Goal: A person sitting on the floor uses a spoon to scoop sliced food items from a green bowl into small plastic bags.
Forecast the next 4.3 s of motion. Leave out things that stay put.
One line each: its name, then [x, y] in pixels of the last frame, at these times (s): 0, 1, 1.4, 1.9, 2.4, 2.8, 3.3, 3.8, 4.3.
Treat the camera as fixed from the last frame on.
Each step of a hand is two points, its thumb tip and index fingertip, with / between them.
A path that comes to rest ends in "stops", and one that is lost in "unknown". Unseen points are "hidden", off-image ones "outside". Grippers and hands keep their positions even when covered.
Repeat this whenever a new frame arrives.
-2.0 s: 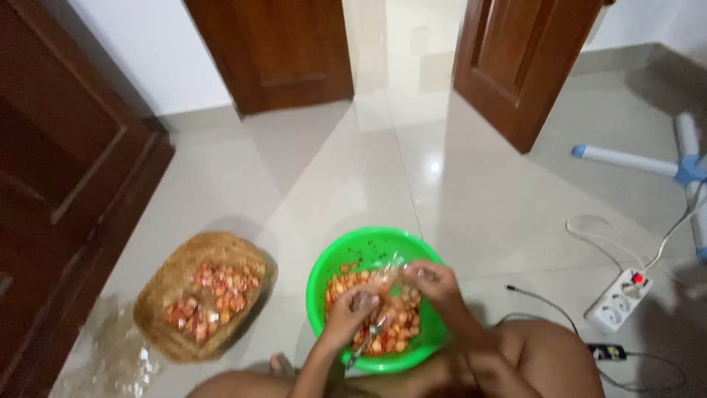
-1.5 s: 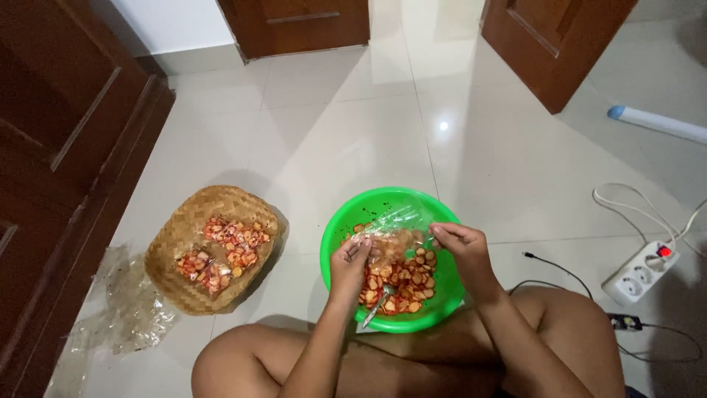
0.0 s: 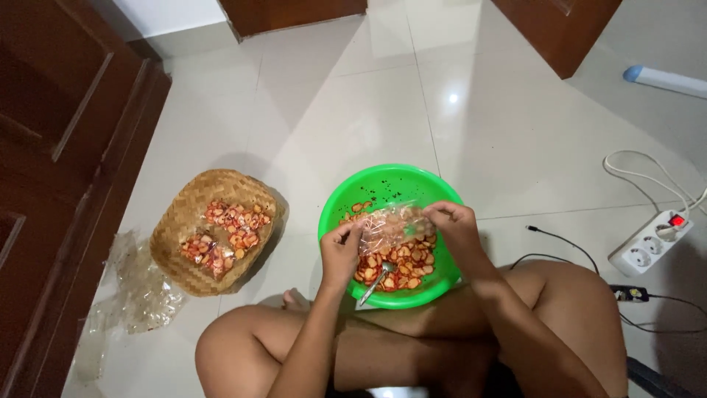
small clear plastic bag: [391, 227] [376, 210] [375, 213] [370, 210] [365, 208] [369, 211] [374, 212] [375, 214] [386, 222]
metal spoon: [376, 283] [403, 254] [411, 245] [410, 242] [409, 240] [423, 229] [428, 229] [429, 225] [452, 208]
left hand: [361, 225]/[367, 230] [338, 217]/[352, 227] [339, 216]/[354, 223] [339, 216]/[352, 223] [335, 213]/[348, 220] [339, 214]/[350, 221] [343, 217]/[353, 224] [342, 215]/[352, 223] [355, 217]/[363, 226]
right hand: [428, 212]/[425, 211] [383, 276]/[379, 274] [426, 242]/[423, 238] [415, 248]/[427, 254] [428, 233]/[438, 236] [443, 223]/[451, 225] [445, 218]/[450, 229] [452, 216]/[458, 223] [484, 200]/[481, 210]

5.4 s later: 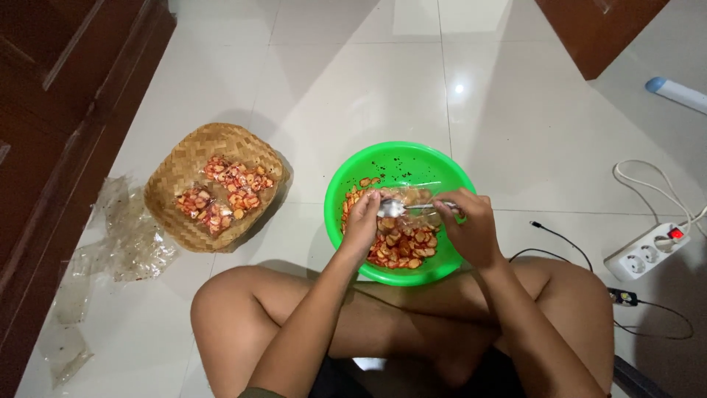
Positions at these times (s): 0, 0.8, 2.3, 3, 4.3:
small clear plastic bag: [402, 205] [389, 187] [366, 185] [386, 203] [371, 198]
metal spoon: [413, 207] [431, 187] [414, 215] [425, 198] [402, 224]
left hand: [374, 196]/[389, 197] [355, 190]/[366, 188] [324, 186]/[339, 185] [350, 193]/[360, 192] [341, 186]/[352, 191]
right hand: [435, 202]/[433, 199] [457, 197]/[450, 197] [431, 211]/[428, 210] [437, 198]/[431, 195] [413, 220]/[413, 217]

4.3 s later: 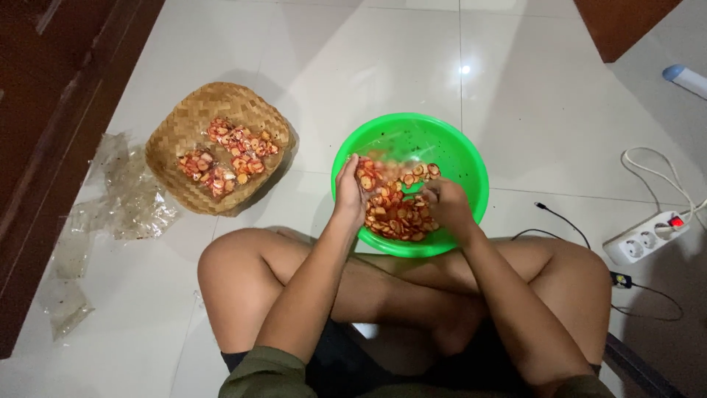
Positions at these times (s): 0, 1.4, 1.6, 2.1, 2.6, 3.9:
metal spoon: [411, 196] hidden hidden hidden [413, 195] [466, 147]
right hand: [422, 192]/[422, 189] [381, 196]/[408, 202] [381, 197]/[408, 201] [383, 195]/[407, 195] [401, 192]/[425, 201] [488, 153]/[482, 151]

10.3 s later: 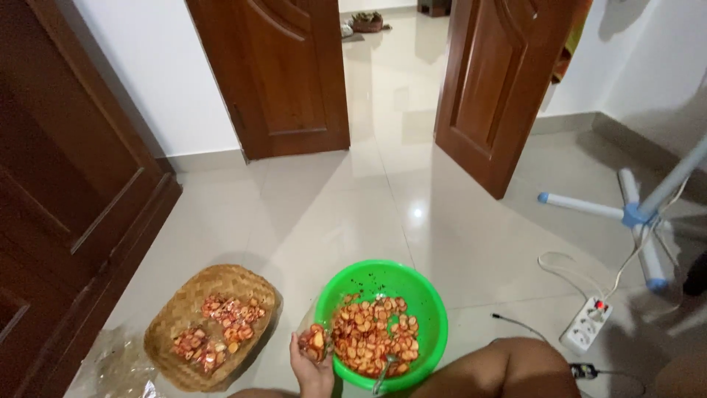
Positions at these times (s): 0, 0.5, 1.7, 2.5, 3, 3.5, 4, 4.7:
small clear plastic bag: [316, 336] [316, 337] [325, 314] [328, 316] [326, 321] [332, 330] [325, 326] [334, 325]
left hand: [293, 335]/[307, 332] [297, 339]/[314, 330] [298, 312]/[311, 315] [302, 310]/[318, 312] [302, 313]/[315, 315] [295, 334]/[321, 325] stops

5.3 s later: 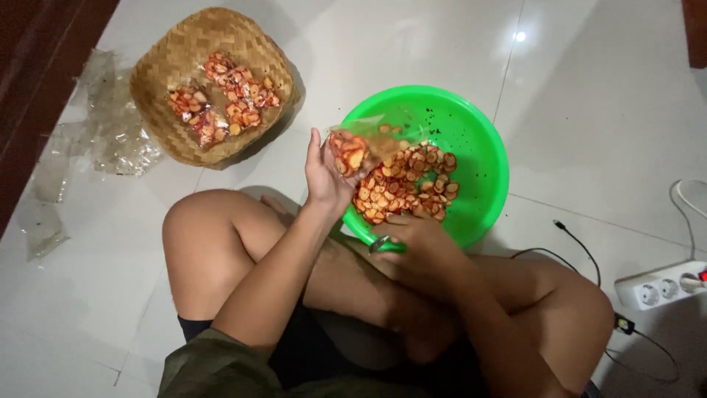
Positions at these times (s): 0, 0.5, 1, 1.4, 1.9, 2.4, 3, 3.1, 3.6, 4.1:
small clear plastic bag: [360, 148] [354, 141] [358, 142] [359, 147] [358, 147] [363, 147] [376, 151] [379, 151] [400, 170] [406, 171]
metal spoon: [387, 237] [443, 202] [403, 200] [402, 200] [402, 206] [405, 211] [472, 180] [483, 175] [423, 172] [440, 163]
left hand: [310, 127]/[346, 135] [304, 120]/[342, 128] [300, 123]/[339, 130] [311, 126]/[346, 133] [309, 127]/[343, 135] [315, 124]/[347, 135] [344, 137]/[356, 145] [346, 138]/[358, 145] [369, 148]/[378, 155] [369, 147]/[382, 156]
right hand: [378, 263]/[370, 235] [468, 208]/[471, 207] [411, 206]/[413, 204] [408, 207]/[407, 201] [410, 213]/[408, 205] [414, 214]/[416, 210] [487, 192]/[483, 188] [500, 188]/[493, 186] [447, 186]/[442, 177] [470, 170]/[456, 169]

